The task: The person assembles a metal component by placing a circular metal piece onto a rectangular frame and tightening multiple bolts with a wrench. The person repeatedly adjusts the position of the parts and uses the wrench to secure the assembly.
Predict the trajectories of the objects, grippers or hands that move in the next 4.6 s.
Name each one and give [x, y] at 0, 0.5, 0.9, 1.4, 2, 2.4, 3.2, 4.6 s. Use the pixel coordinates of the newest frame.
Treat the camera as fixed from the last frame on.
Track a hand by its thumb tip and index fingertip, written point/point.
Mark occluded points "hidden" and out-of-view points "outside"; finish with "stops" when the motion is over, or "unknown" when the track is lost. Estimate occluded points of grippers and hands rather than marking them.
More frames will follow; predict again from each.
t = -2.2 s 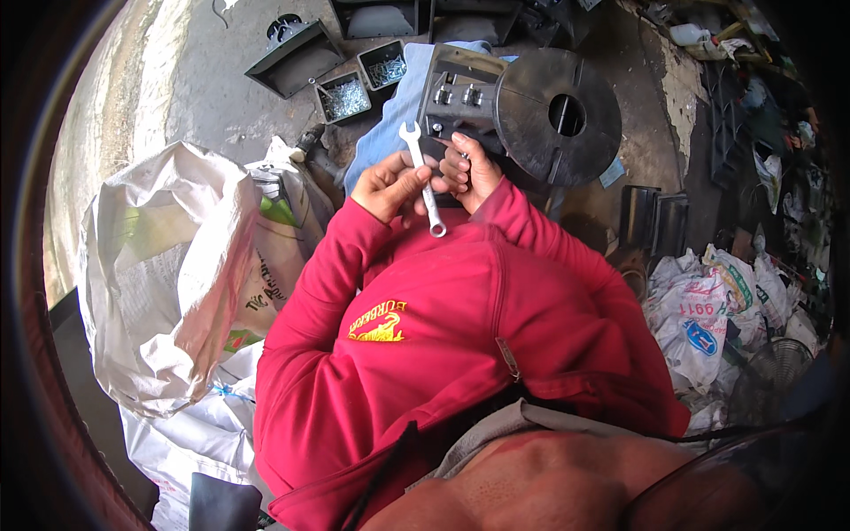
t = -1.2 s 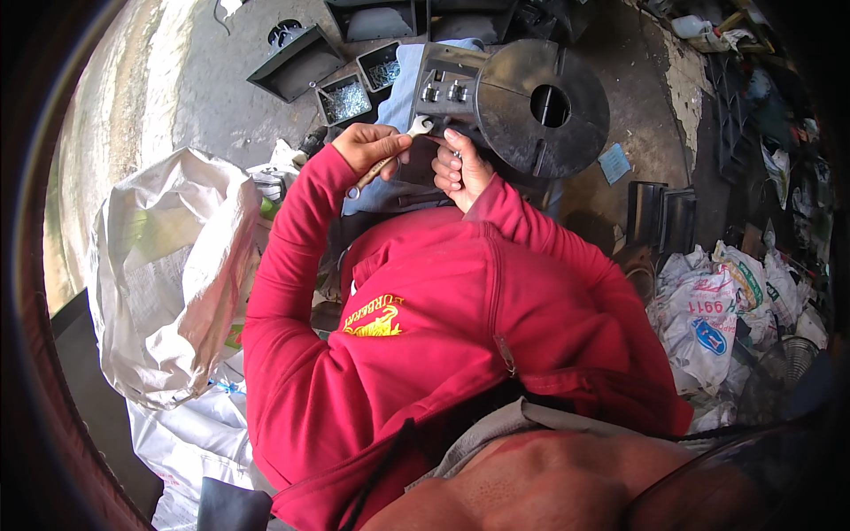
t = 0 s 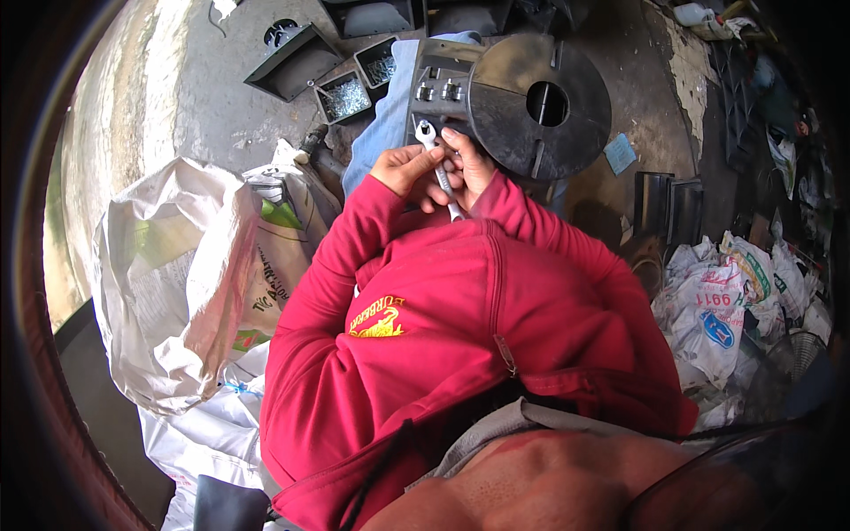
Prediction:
silver combination wrench: [440, 173] [404, 176] [440, 165] [436, 173] [418, 179] [440, 165] [375, 122] [533, 189]
metal frame assembly with slotted disc: [502, 108] [498, 105] [498, 106] [497, 108] [492, 108] [493, 109] [488, 104] [522, 108]
left hand: [438, 149]/[448, 165] [417, 153]/[414, 171] [435, 139]/[446, 155] [433, 146]/[443, 165] [420, 147]/[425, 167] [430, 133]/[444, 153] [386, 133]/[377, 138] [524, 201]/[536, 181]
right hand: [450, 132]/[443, 160] [447, 127]/[452, 151] [452, 132]/[450, 155] [449, 132]/[457, 162] [447, 132]/[453, 159] [451, 130]/[444, 154] [467, 136]/[432, 143] [567, 170]/[512, 155]

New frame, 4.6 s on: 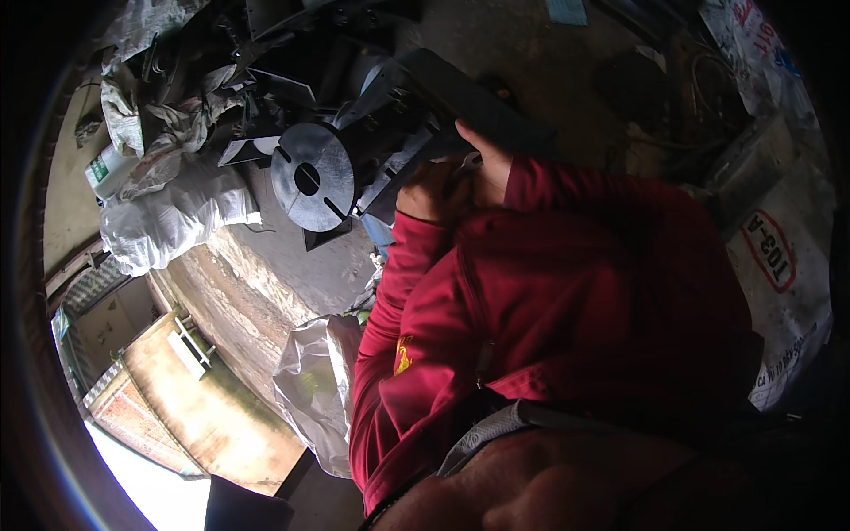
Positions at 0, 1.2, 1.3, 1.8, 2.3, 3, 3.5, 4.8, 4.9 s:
silver combination wrench: [461, 165] [437, 151] [441, 151] [439, 150] [426, 193] [437, 212] [437, 214] [451, 136] [453, 140]
metal frame assembly with slotted disc: [379, 143] [371, 151] [371, 153] [372, 152] [371, 149] [380, 151] [376, 162] [374, 154] [374, 154]
small silver bolt: hidden hidden hidden [399, 87] [456, 78] [445, 125] [440, 124] hidden hidden
left hand: [466, 179]/[456, 158] [444, 156]/[437, 142] [447, 157]/[439, 142] [445, 154]/[427, 129] [440, 198]/[429, 187] [450, 218]/[443, 210] [444, 215]/[435, 204] [445, 137]/[441, 122] [442, 140]/[440, 126]
right hand: [460, 124]/[426, 162] [384, 86]/[383, 89] [392, 86]/[393, 89] [395, 81]/[394, 88] [461, 75]/[461, 79] [451, 125]/[451, 135] [447, 117]/[468, 129] [452, 128]/[450, 139] [452, 129]/[448, 140]

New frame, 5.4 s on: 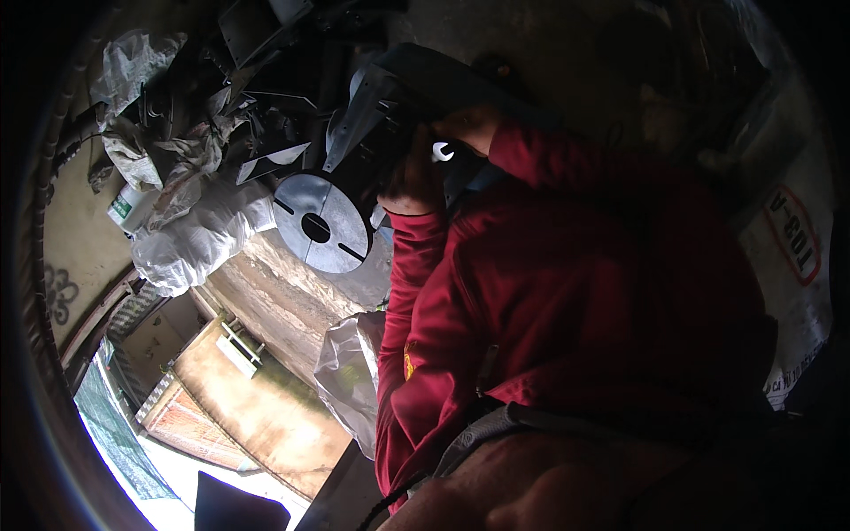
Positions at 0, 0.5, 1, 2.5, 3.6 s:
silver combination wrench: [437, 154] [437, 167] [434, 156] [458, 152] [444, 167]
left hand: [421, 153]/[422, 130] [432, 149]/[411, 133] [423, 149]/[416, 130] [442, 148]/[432, 135] [444, 163]/[426, 148]
right hand: [429, 129]/[435, 135] [427, 133]/[431, 136] [427, 132]/[433, 133] [436, 132]/[439, 132] [442, 146]/[441, 148]

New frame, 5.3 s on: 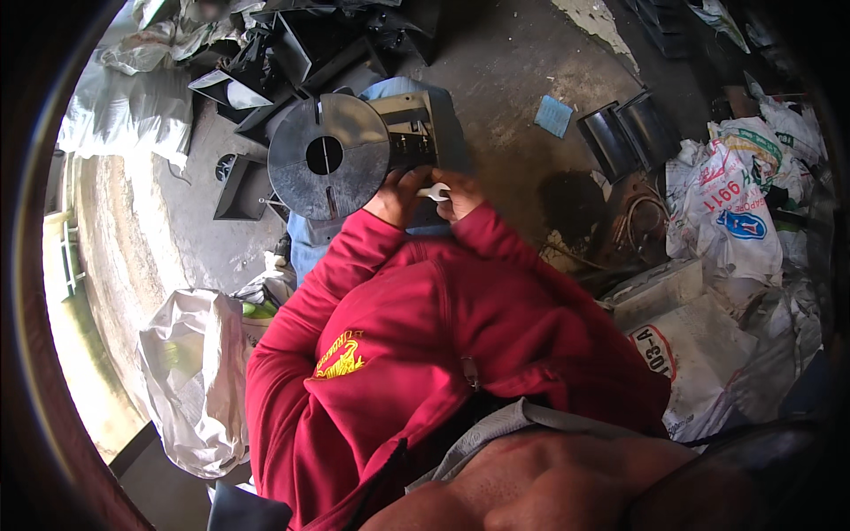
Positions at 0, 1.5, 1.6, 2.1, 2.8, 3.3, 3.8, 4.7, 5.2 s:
silver combination wrench: [425, 194] [429, 190] [424, 193] [431, 184] [428, 185] [426, 191] [425, 181] [363, 111] [255, 210]
left hand: [428, 185]/[428, 166] [429, 187]/[432, 167] [425, 188]/[427, 162] [431, 183]/[431, 159] [428, 178]/[429, 157] [432, 179]/[431, 160] [429, 179]/[430, 159] [362, 123]/[372, 115] [261, 188]/[269, 188]
right hand: [438, 170]/[436, 184] [442, 168]/[438, 176] [440, 167]/[438, 176] [444, 161]/[442, 170] [449, 160]/[458, 174] [446, 154]/[454, 175] [445, 154]/[453, 176] [442, 156]/[459, 181] [434, 162]/[457, 188]

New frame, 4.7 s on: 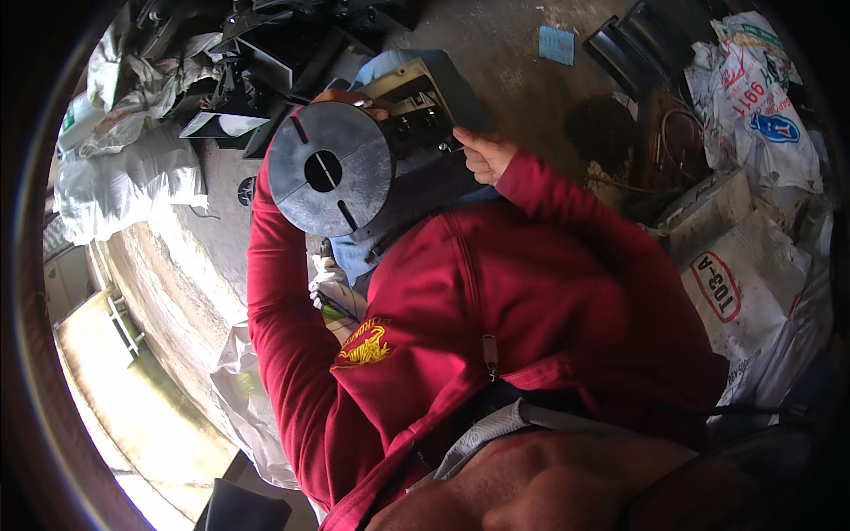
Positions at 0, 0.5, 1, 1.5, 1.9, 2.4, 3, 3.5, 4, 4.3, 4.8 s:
silver combination wrench: [361, 104] [285, 234] [424, 195] [452, 165] [458, 164] [444, 175] [436, 179] [462, 160] [405, 180] [430, 180] [460, 154]
metal frame assembly with slotted disc: [372, 157] [370, 162] [348, 152] [348, 137] stops
small silver bolt: [444, 147] [442, 146] [421, 136] stops
left hand: [364, 115]/[372, 104] [283, 212]/[291, 208] [424, 196]/[431, 209] [455, 160]/[466, 170] [449, 151]/[472, 160] [434, 162]/[450, 172] [433, 165]/[446, 176] [452, 149]/[471, 152] [406, 157]/[417, 171] [425, 162]/[435, 172] [443, 143]/[460, 141]
right hand: [457, 126]/[482, 146] [451, 134]/[483, 153] [430, 125]/[451, 141] [425, 115]/[433, 133] [430, 119]/[441, 139] [434, 119]/[442, 130] [435, 120]/[440, 130] [431, 121]/[442, 138] [430, 119]/[434, 130] stops

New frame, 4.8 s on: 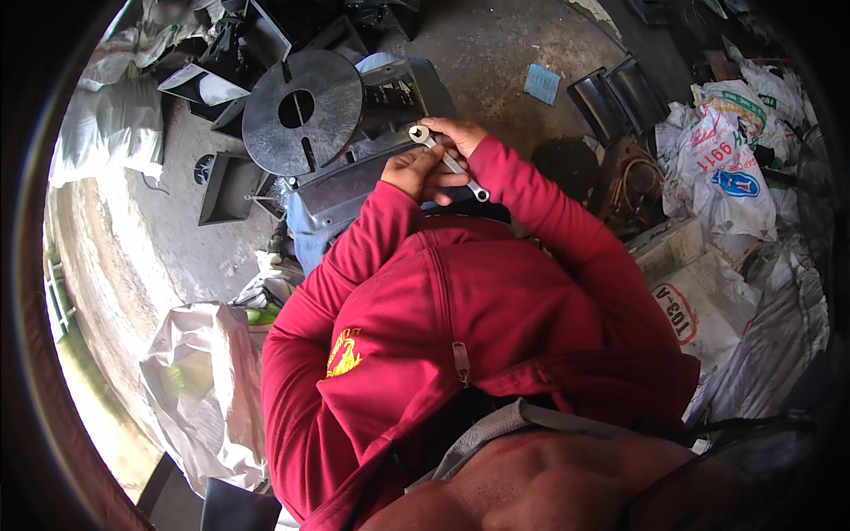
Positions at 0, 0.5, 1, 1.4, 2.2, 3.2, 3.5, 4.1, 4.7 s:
silver combination wrench: [449, 162] [412, 186] [449, 165] [451, 156] [457, 160] [453, 164] [385, 190] [426, 149] [427, 157]
left hand: [436, 147]/[449, 150] [412, 164]/[418, 178] [438, 146]/[452, 155] [433, 141]/[448, 147] [440, 145]/[455, 149] [439, 149]/[451, 155] [399, 165]/[401, 169] [420, 156]/[422, 130] [422, 155]/[423, 136]

